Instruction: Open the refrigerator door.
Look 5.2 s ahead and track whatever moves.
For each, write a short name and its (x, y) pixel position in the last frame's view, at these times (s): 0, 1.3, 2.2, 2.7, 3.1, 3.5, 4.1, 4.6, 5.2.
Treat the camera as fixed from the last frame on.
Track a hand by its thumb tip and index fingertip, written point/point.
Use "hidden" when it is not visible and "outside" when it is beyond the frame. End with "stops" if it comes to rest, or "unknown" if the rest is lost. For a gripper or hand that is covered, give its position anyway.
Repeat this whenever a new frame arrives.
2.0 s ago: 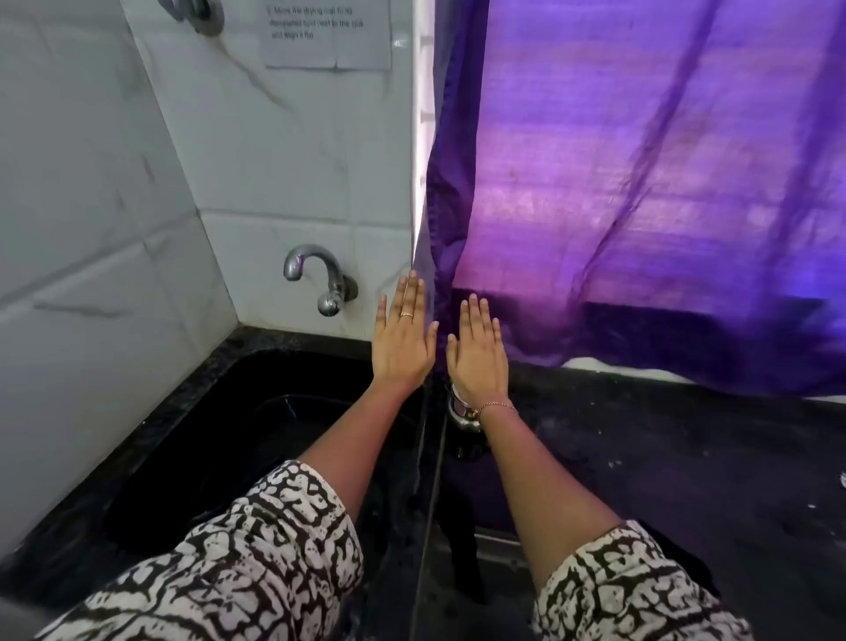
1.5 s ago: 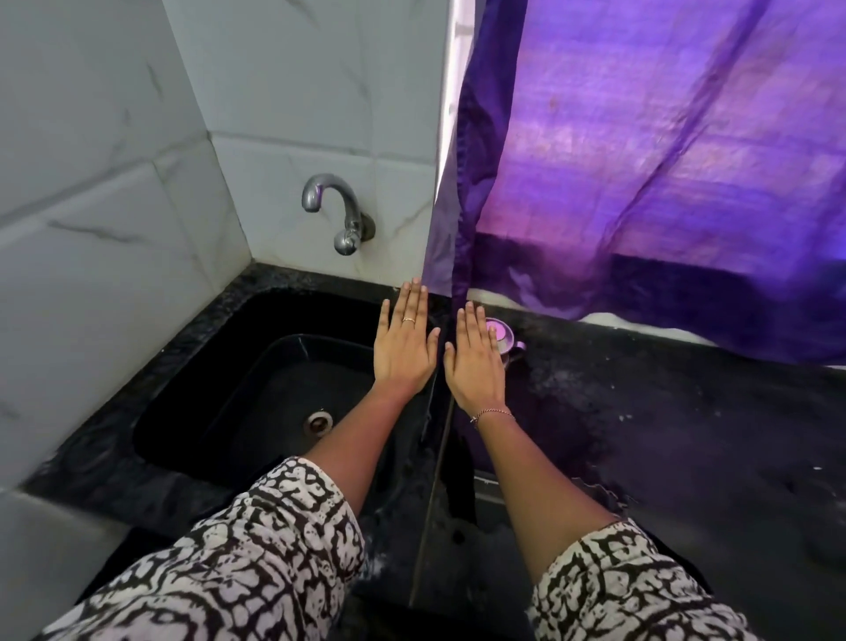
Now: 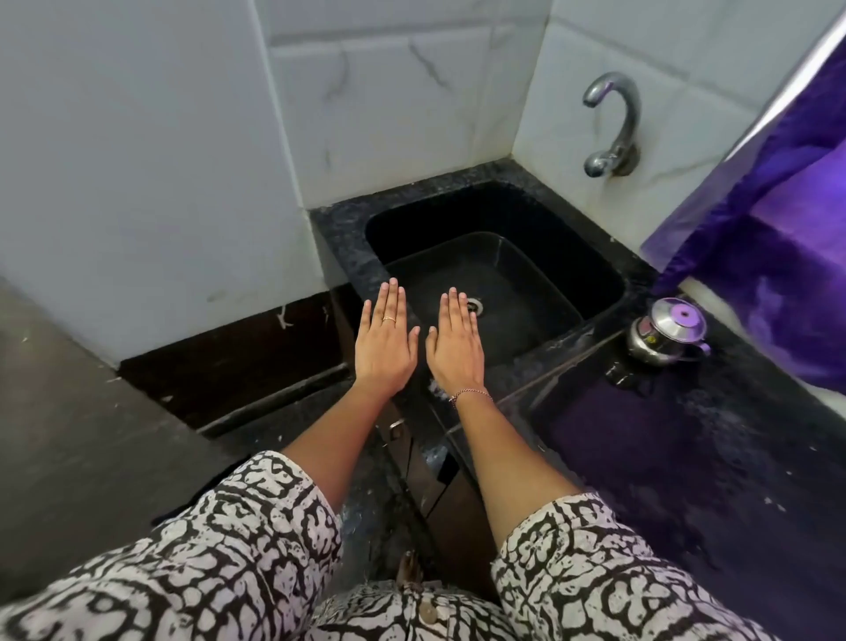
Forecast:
left hand: (415, 324)/(395, 287) (139, 558)/(70, 545) outside outside unknown
right hand: (436, 326)/(450, 294) (168, 529)/(154, 478) outside outside outside unknown

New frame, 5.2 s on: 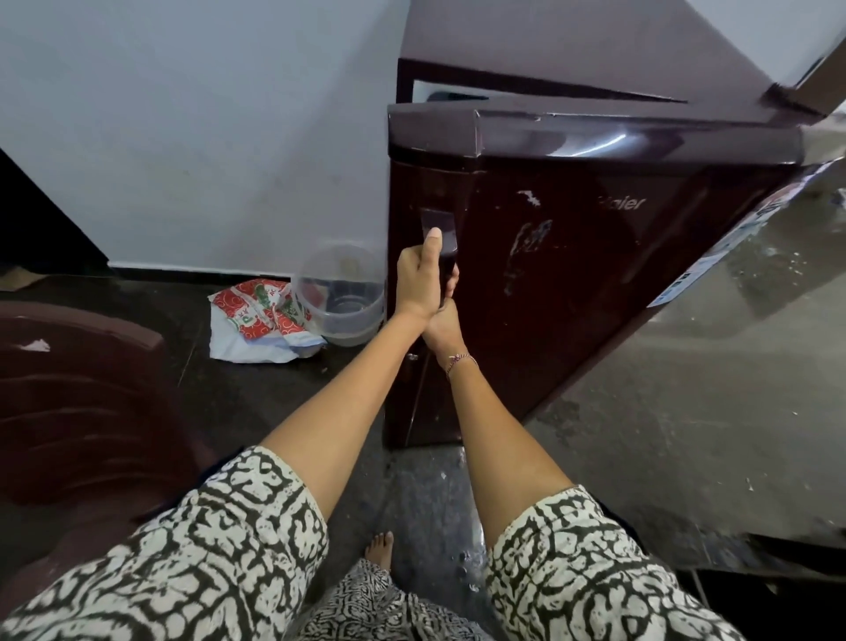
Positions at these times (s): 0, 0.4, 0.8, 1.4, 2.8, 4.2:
maroon refrigerator door: (562, 271) (583, 312) (605, 348) (639, 411) (711, 444) (725, 420)
left hand: (437, 231)/(456, 277) (501, 321)/(505, 364) (574, 426)/(541, 438) (634, 480)/(566, 418) outside (694, 526)/(649, 434)
right hand: (404, 307)/(408, 303) (445, 391)/(454, 399) (503, 453)/(533, 441) (685, 478)/(729, 407) outside (772, 527)/(827, 449)

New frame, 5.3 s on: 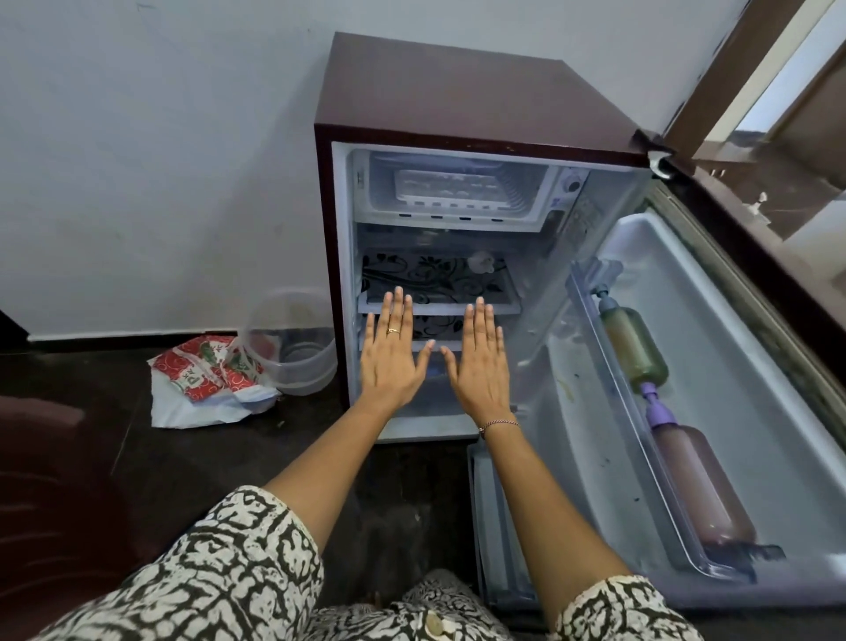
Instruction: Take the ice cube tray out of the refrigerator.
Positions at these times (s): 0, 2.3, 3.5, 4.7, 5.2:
white ice cube tray: (452, 190) (452, 195) (443, 304) (454, 486) (468, 588)
left hand: (429, 339)/(402, 297) (395, 189)/(392, 189) (370, 310)/(369, 307) (368, 493)/(366, 473) (366, 581)/(370, 555)
right hand: (445, 342)/(474, 307) (492, 212)/(506, 208) (513, 315)/(506, 317) (539, 496)/(529, 486) (572, 600)/(559, 597)

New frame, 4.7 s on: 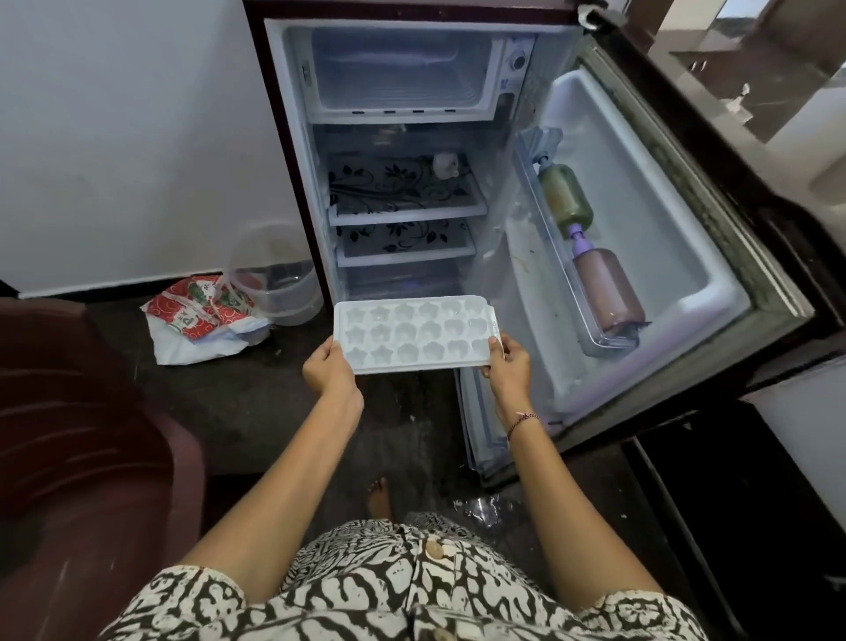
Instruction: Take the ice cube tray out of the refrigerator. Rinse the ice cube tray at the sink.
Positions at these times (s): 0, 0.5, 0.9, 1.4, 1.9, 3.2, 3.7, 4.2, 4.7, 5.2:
white ice cube tray: (416, 334) (427, 394) (462, 430) (526, 513) outside outside outside outside outside outside
left hand: (345, 349)/(343, 337) (348, 406)/(350, 391) (384, 422)/(389, 409) (454, 459)/(456, 447) (541, 537)/(545, 520) outside outside outside outside outside
right hand: (492, 339)/(484, 335) (515, 404)/(506, 404) (552, 466)/(541, 461) (612, 604)/(600, 601) outside outside outside outside outside outside

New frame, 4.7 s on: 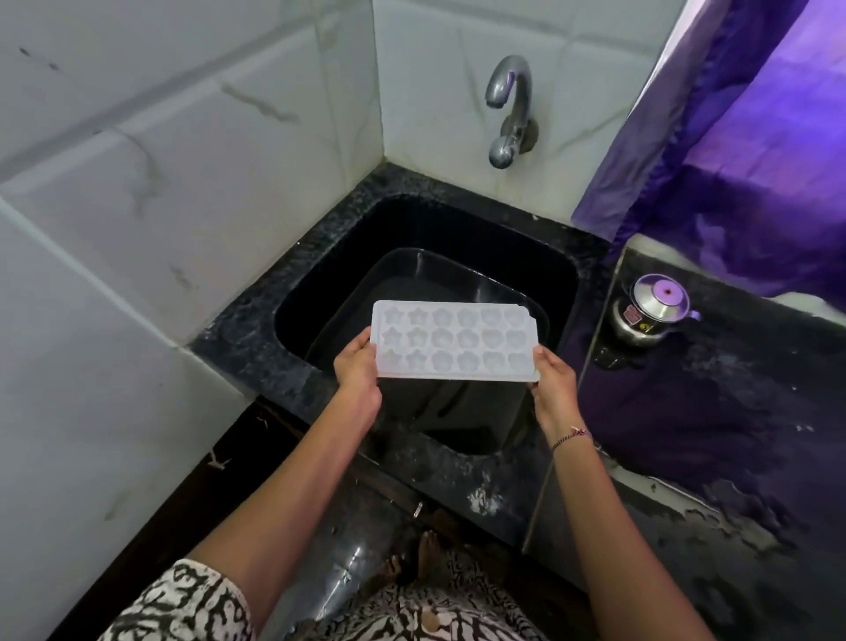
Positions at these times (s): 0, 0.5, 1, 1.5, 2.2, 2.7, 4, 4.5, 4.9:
white ice cube tray: (455, 341) (470, 305) (457, 262) (450, 248) (436, 227) (413, 225) (411, 234) stops
left hand: (385, 348)/(378, 335) (393, 320)/(394, 297) (389, 257)/(385, 255) (380, 236)/(378, 234) (376, 231)/(387, 245) (422, 238)/(408, 230) (416, 245)/(407, 238) stops
right hand: (534, 350)/(523, 344) (543, 316)/(532, 311) (530, 296)/(528, 287) (520, 282)/(518, 277) (496, 254)/(493, 253) (502, 173)/(503, 200) (497, 147)/(496, 149) (505, 207)/(498, 195) (485, 248)/(471, 234)

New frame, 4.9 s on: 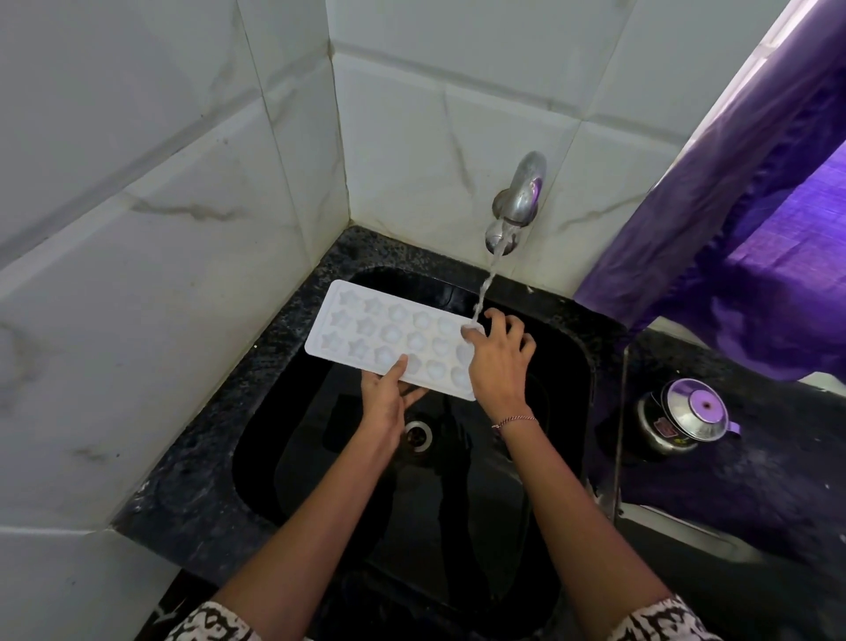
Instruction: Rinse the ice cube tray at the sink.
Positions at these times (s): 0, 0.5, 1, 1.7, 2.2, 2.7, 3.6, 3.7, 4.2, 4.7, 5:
white ice cube tray: (397, 338) (391, 335) (392, 331) (394, 327) (392, 327) (401, 311) (424, 350) (424, 350) (415, 342) (420, 341) (413, 336)
left hand: (407, 357)/(394, 343) (405, 353)/(390, 341) (405, 350)/(388, 338) (407, 347)/(388, 334) (406, 349)/(388, 336) (388, 356)/(369, 332) (435, 368)/(422, 354) (434, 367)/(422, 353) (427, 359)/(414, 346) (432, 361)/(418, 346) (425, 356)/(411, 342)
right hand: (490, 353)/(470, 333) (492, 353)/(472, 332) (480, 368)/(467, 352) (482, 379)/(466, 363) (482, 397)/(458, 372) (473, 403)/(460, 387) (495, 373)/(476, 346) (497, 372)/(480, 347) (490, 378)/(466, 360) (486, 383)/(473, 361) (485, 380)/(461, 363)

